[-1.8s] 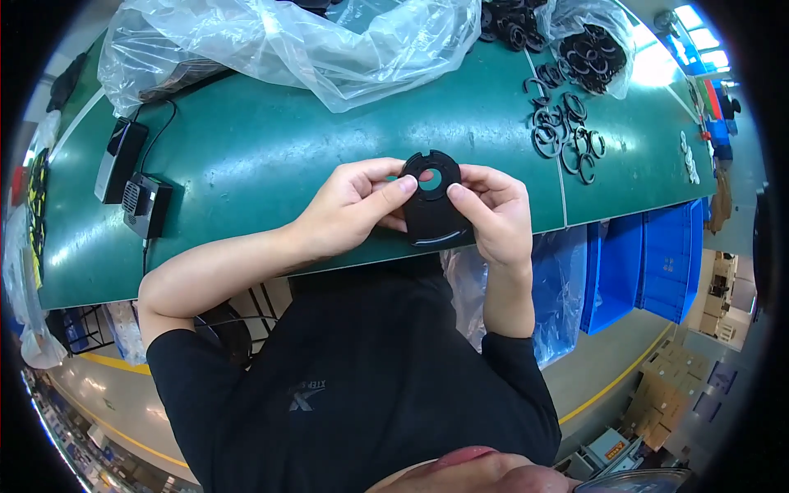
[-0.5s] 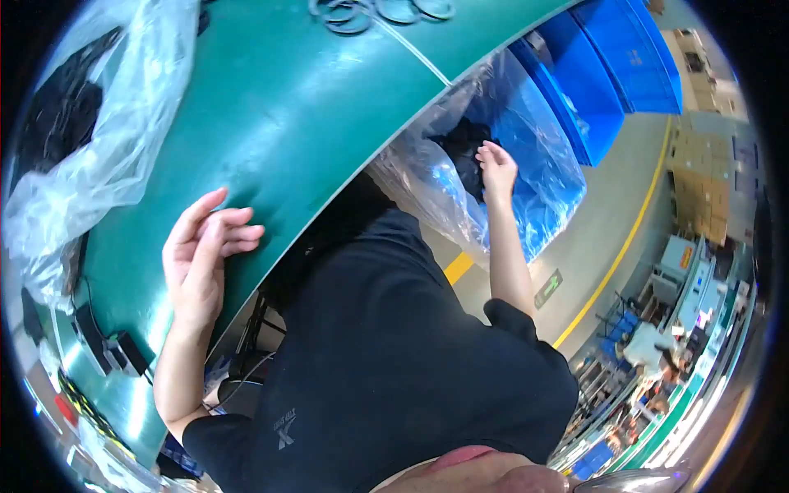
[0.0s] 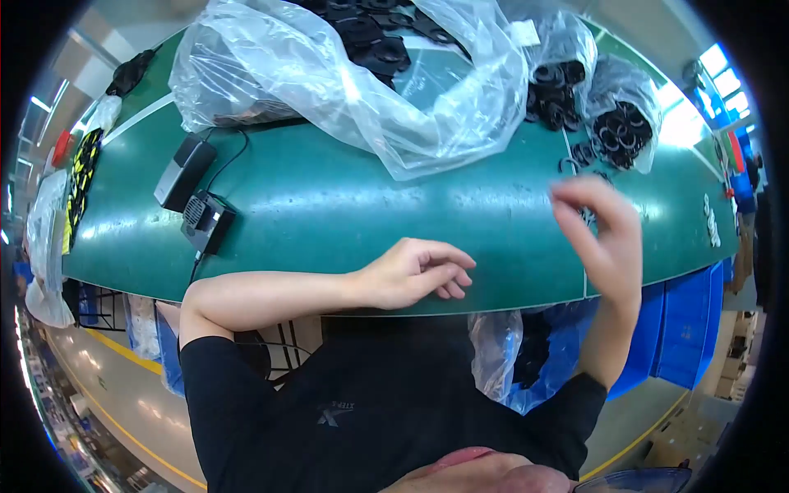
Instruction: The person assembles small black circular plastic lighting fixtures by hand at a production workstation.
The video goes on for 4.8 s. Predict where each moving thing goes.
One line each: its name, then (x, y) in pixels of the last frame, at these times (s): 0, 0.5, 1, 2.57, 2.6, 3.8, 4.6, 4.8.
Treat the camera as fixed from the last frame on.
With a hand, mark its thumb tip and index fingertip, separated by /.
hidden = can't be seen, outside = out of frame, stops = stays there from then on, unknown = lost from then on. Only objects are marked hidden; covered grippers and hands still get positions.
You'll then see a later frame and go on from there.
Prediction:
black plastic plate with round hole: hidden (380, 50) (413, 27) (454, 235) (455, 236) (460, 251) (458, 244) (457, 243)
black notched round disc: hidden hidden hidden (568, 120) (565, 124) (461, 232) (457, 224) (456, 222)
left hand: (456, 269)/(472, 266) (464, 277)/(475, 272) (465, 273)/(480, 261) (442, 213)/(454, 208) (442, 212)/(455, 207) (451, 232)/(463, 227) (445, 218)/(459, 215) (443, 215)/(456, 207)
right hand: (558, 213)/(557, 190) (373, 66)/(391, 45) (405, 38)/(421, 10) (570, 128)/(574, 124) (568, 135)/(571, 131) (549, 186)/(552, 176) (490, 218)/(498, 205) (507, 214)/(514, 191)

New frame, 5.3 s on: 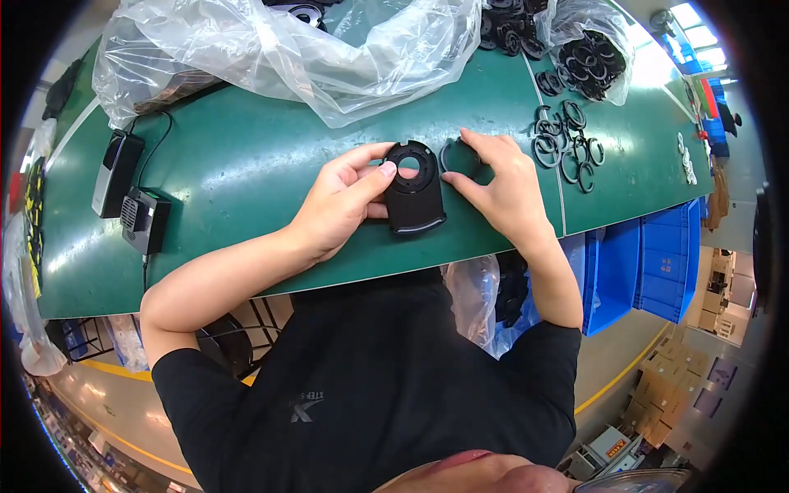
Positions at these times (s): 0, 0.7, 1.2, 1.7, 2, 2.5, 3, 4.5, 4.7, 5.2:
black plastic plate with round hole: (413, 190) (418, 189) (418, 189) (413, 197) (420, 209) (417, 213) (417, 213) (414, 195) stops
black notched round disc: (409, 166) (416, 167) (416, 166) (415, 174) (423, 185) (421, 191) (423, 192) (416, 173) stops
black C-shaped ring: (460, 160) (414, 166) (413, 166) (415, 173) (421, 183) (420, 188) (421, 190) (416, 175) stops
left hand: (391, 163)/(406, 151) (397, 167)/(420, 156) (404, 177)/(418, 158) (404, 175)/(424, 167) (411, 186)/(428, 177) (407, 189)/(421, 186) (408, 193)/(422, 181) (408, 195)/(416, 174) stops
right hand: (455, 176)/(469, 131) (416, 190)/(433, 137) (419, 186)/(431, 135) (420, 186)/(431, 136) (424, 169)/(419, 157) (420, 172)/(417, 165) (424, 175)/(418, 167) (428, 194)/(440, 152) (435, 193)/(446, 155) (443, 195)/(448, 177)

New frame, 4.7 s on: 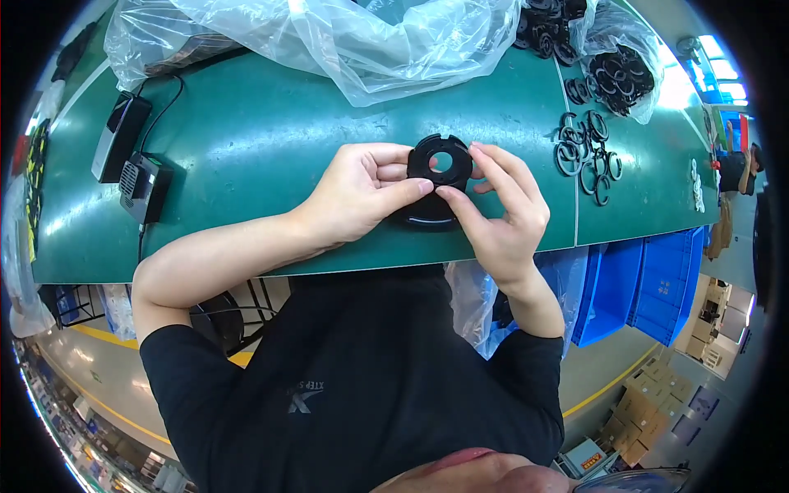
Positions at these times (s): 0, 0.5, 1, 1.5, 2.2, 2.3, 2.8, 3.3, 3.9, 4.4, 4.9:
black plastic plate with round hole: (435, 186) (437, 188) (434, 192) (429, 193) (428, 207) (424, 203) (423, 212) (411, 222) (418, 220) (427, 217) (432, 205)
black notched round disc: (440, 163) (442, 167) (437, 174) (433, 173) (425, 180) (422, 176) (421, 184) (403, 189) (408, 192) (423, 194) (436, 187)
black C-shaped ring: (440, 166) (442, 170) (437, 176) (433, 175) (425, 180) (422, 177) (421, 184) (403, 189) (408, 192) (423, 194) (436, 187)
left hand: (428, 186)/(439, 167) (428, 187)/(441, 166) (426, 198)/(440, 173) (424, 194)/(435, 173) (432, 187)/(440, 165) (429, 184)/(438, 166) (427, 183)/(437, 170) (419, 184)/(425, 180) (419, 181)/(427, 179) (422, 178)/(431, 171) (432, 201)/(443, 175)
right hand: (455, 187)/(471, 149) (463, 190)/(470, 172) (454, 192)/(470, 181) (446, 191)/(462, 140) (448, 193)/(447, 171) (448, 187)/(450, 171) (449, 190)/(454, 181) (437, 189)/(431, 182) (436, 189)/(432, 183) (444, 182)/(438, 175) (452, 173)/(465, 155)

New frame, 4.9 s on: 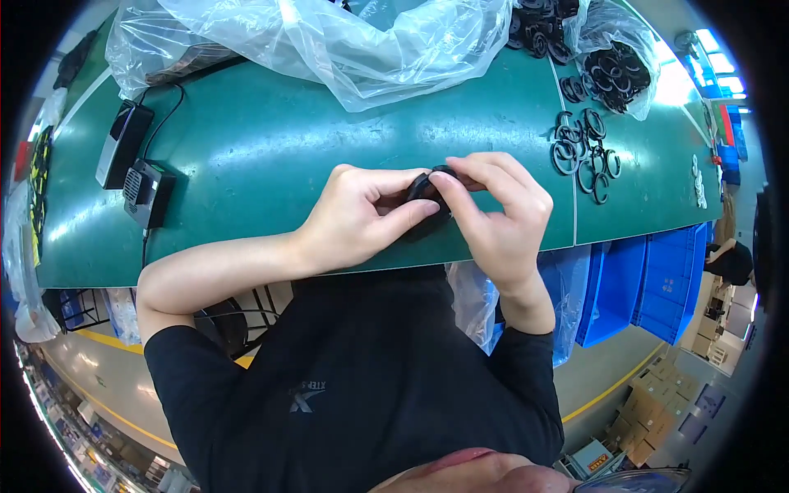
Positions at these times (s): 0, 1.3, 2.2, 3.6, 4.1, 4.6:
black plastic plate with round hole: (428, 207) (435, 221) (425, 226) (418, 231) (427, 229) (431, 232)
black notched round disc: (432, 189) (427, 195) (417, 205) (415, 210) (420, 211) (424, 214)
black C-shaped ring: (432, 189) (427, 195) (417, 205) (415, 210) (420, 211) (424, 214)
left hand: (429, 203)/(439, 177) (427, 203)/(441, 179) (419, 192)/(428, 185) (414, 195)/(424, 188) (417, 195)/(427, 190) (421, 194)/(434, 185)
right hand: (448, 175)/(460, 156) (455, 193)/(456, 180) (444, 196)/(448, 192) (434, 201)/(442, 197) (439, 202)/(434, 191) (444, 193)/(437, 188)

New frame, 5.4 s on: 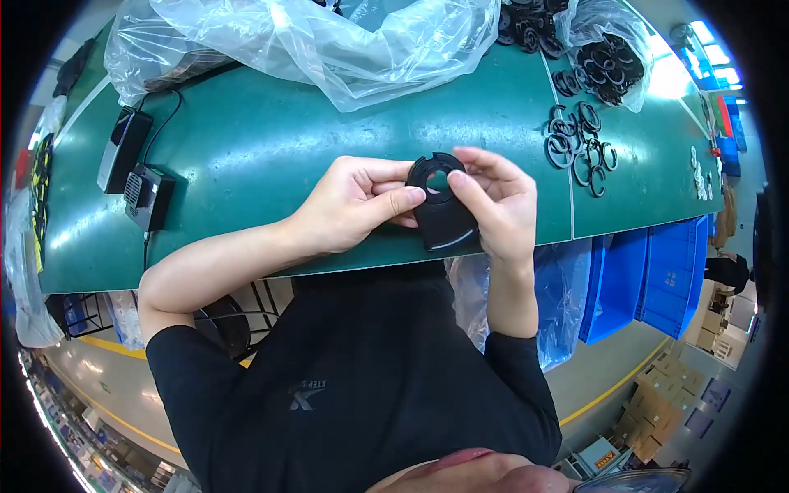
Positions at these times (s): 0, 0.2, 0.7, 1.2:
black plastic plate with round hole: (441, 203) (443, 208) (442, 229) (520, 294)
black notched round disc: (436, 180) (439, 184) (440, 210) (523, 285)
black C-shaped ring: (436, 180) (439, 184) (440, 210) (523, 285)
left hand: (422, 193)/(437, 176) (420, 187)/(438, 176) (424, 198)/(443, 202) (405, 204)/(418, 207)
right hand: (450, 180)/(453, 153) (448, 191)/(442, 167) (467, 201)/(456, 188) (531, 285)/(528, 279)

